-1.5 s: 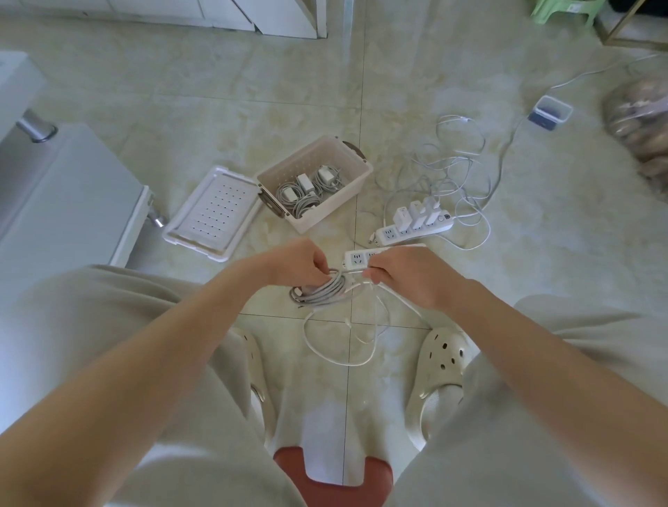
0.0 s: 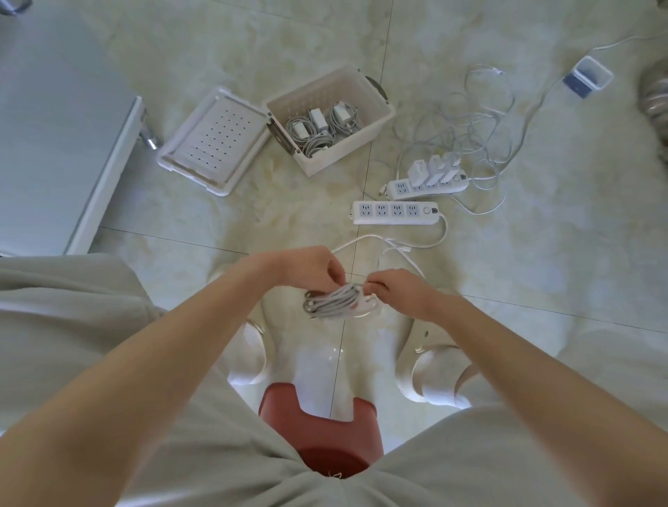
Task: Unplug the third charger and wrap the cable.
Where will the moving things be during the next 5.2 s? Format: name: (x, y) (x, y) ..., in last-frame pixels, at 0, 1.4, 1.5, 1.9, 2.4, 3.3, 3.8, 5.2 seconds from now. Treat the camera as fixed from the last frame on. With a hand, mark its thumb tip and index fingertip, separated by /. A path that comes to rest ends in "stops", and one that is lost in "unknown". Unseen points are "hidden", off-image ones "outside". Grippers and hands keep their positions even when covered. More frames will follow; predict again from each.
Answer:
white charger with coiled grey cable: (339, 301) (331, 274) (323, 287) (299, 256) (326, 235) (357, 242) (325, 240) (342, 270)
left hand: (340, 290)/(341, 296) (345, 269)/(344, 275) (336, 285)/(329, 286) (305, 239)/(295, 241) (317, 230)/(319, 239) (369, 244)/(372, 244) (338, 227)/(334, 227) (340, 238)/(362, 263)
right hand: (369, 285)/(370, 299) (351, 273)/(358, 289) (352, 268)/(359, 285) (355, 244)/(346, 259) (355, 254)/(336, 257) (353, 272)/(353, 259) (367, 280)/(361, 289) (362, 282)/(355, 283)

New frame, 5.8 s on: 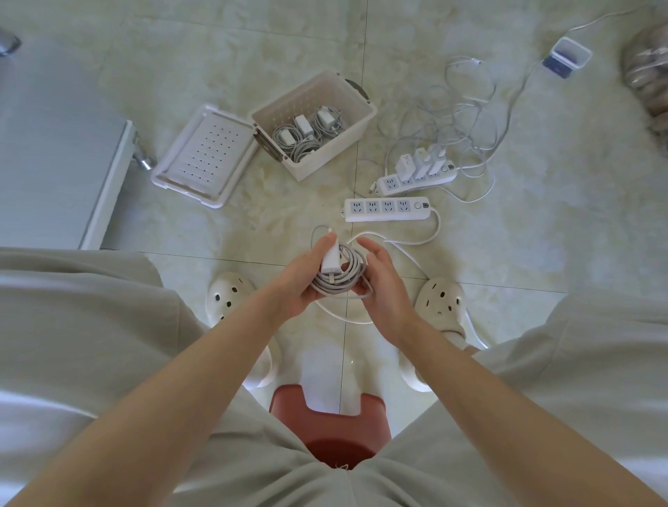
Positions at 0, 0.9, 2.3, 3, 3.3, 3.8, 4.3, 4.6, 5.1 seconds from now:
white charger with coiled grey cable: (336, 266) (332, 268) (328, 261) (354, 256) (349, 254) (344, 258) (355, 255) (360, 264) (351, 243)
left hand: (336, 233)/(352, 258) (343, 241)/(342, 253) (331, 236)/(333, 251) (355, 229)/(370, 250) (358, 230)/(363, 251) (349, 232)/(353, 252) (360, 224)/(371, 249) (367, 238)/(375, 263) (358, 219)/(356, 231)
right hand: (362, 253)/(354, 240) (348, 261)/(346, 256) (407, 231)/(391, 227) (360, 269)/(350, 270) (365, 274)/(356, 264) (367, 260)/(365, 243) (360, 271)/(364, 247) (388, 263)/(372, 258) (373, 244)/(375, 243)

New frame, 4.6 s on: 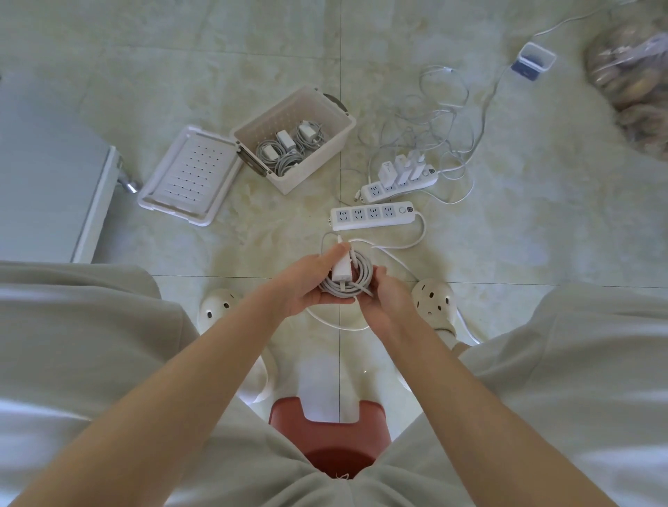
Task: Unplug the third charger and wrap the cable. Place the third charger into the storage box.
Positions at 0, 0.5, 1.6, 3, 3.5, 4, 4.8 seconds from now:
white charger with coiled grey cable: (344, 271) (335, 250) (332, 264) (353, 140) (338, 131) (310, 126) (315, 149)
left hand: (349, 244)/(359, 268) (339, 227)/(339, 238) (346, 241)/(343, 254) (358, 116)/(352, 127) (329, 122)/(327, 133) (295, 169)/(304, 156) (289, 171)/(299, 158)
right hand: (373, 267)/(356, 263) (355, 250)/(358, 249) (338, 259)/(341, 263) (361, 122)/(343, 137) (325, 133)/(334, 133) (312, 132)/(311, 105) (324, 142)/(314, 141)

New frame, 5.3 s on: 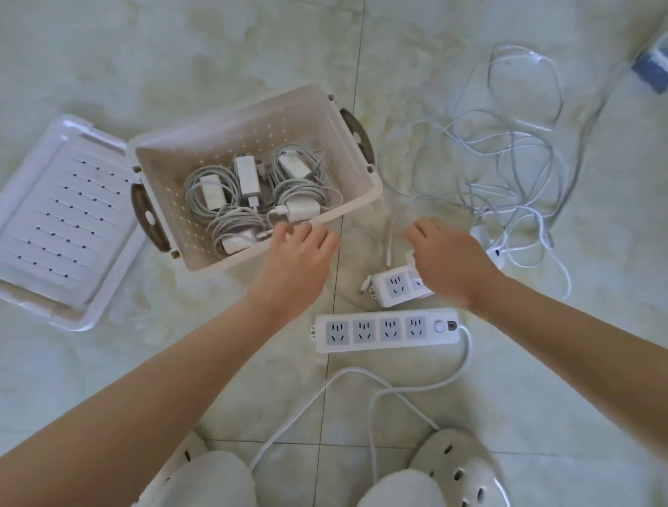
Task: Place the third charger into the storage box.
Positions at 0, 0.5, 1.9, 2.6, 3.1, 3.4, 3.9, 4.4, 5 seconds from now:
large white charger with long grey cable: hidden (425, 258) (479, 237) hidden hidden hidden hidden hidden hidden
left hand: (313, 257)/(318, 250) (399, 290)/(392, 260) (460, 227)/(482, 263) (324, 216)/(459, 277) unknown
right hand: (431, 256)/(410, 235) (417, 263)/(406, 257) (459, 252)/(480, 202) (630, 428)/(580, 437) unknown

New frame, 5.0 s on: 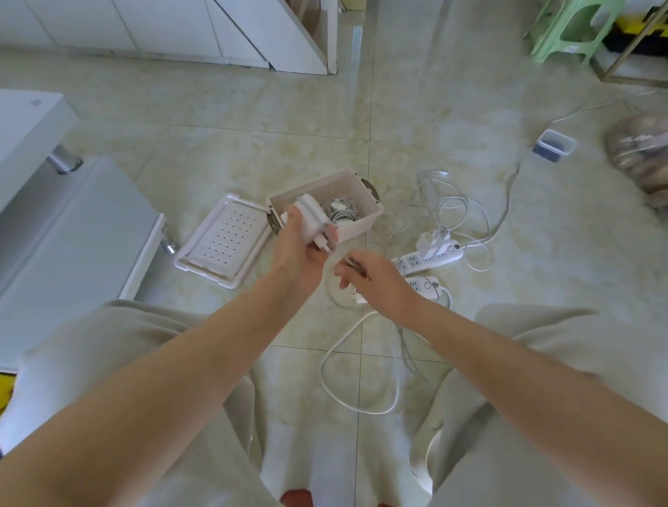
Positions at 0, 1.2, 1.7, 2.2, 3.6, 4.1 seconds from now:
large white charger with long grey cable: (309, 218) (316, 230) (338, 222) (344, 219) (377, 270) (345, 289)
left hand: (291, 203)/(319, 214) (311, 212)/(322, 225) (326, 206)/(343, 217) (334, 203)/(351, 216) (387, 250)/(392, 273) (362, 283)/(347, 284)
right hand: (337, 270)/(338, 276) (445, 291)/(434, 291) (359, 283)/(375, 317) (368, 322)/(354, 327) (376, 292)/(384, 298) (379, 293)/(375, 284)

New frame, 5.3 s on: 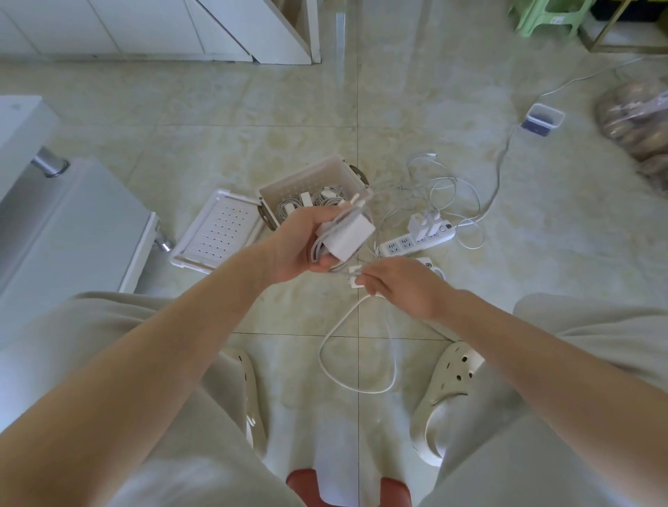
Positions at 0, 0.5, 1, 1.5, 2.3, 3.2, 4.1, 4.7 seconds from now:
large white charger with long grey cable: (347, 235) (328, 253) (325, 228) (318, 218) (338, 212) (325, 239) (322, 214) (327, 240)
left hand: (348, 214)/(359, 229) (344, 246)/(329, 246) (335, 234)/(317, 216) (325, 215)/(306, 216) (331, 203)/(348, 205) (332, 241)/(317, 234) (315, 205)/(341, 205) (324, 223)/(340, 233)
right hand: (362, 274)/(374, 290) (358, 252)/(387, 269) (356, 249)/(356, 267) (338, 265)/(334, 267) (385, 260)/(390, 277) (350, 255)/(357, 269) (348, 303)/(358, 319) (326, 333)/(335, 332)

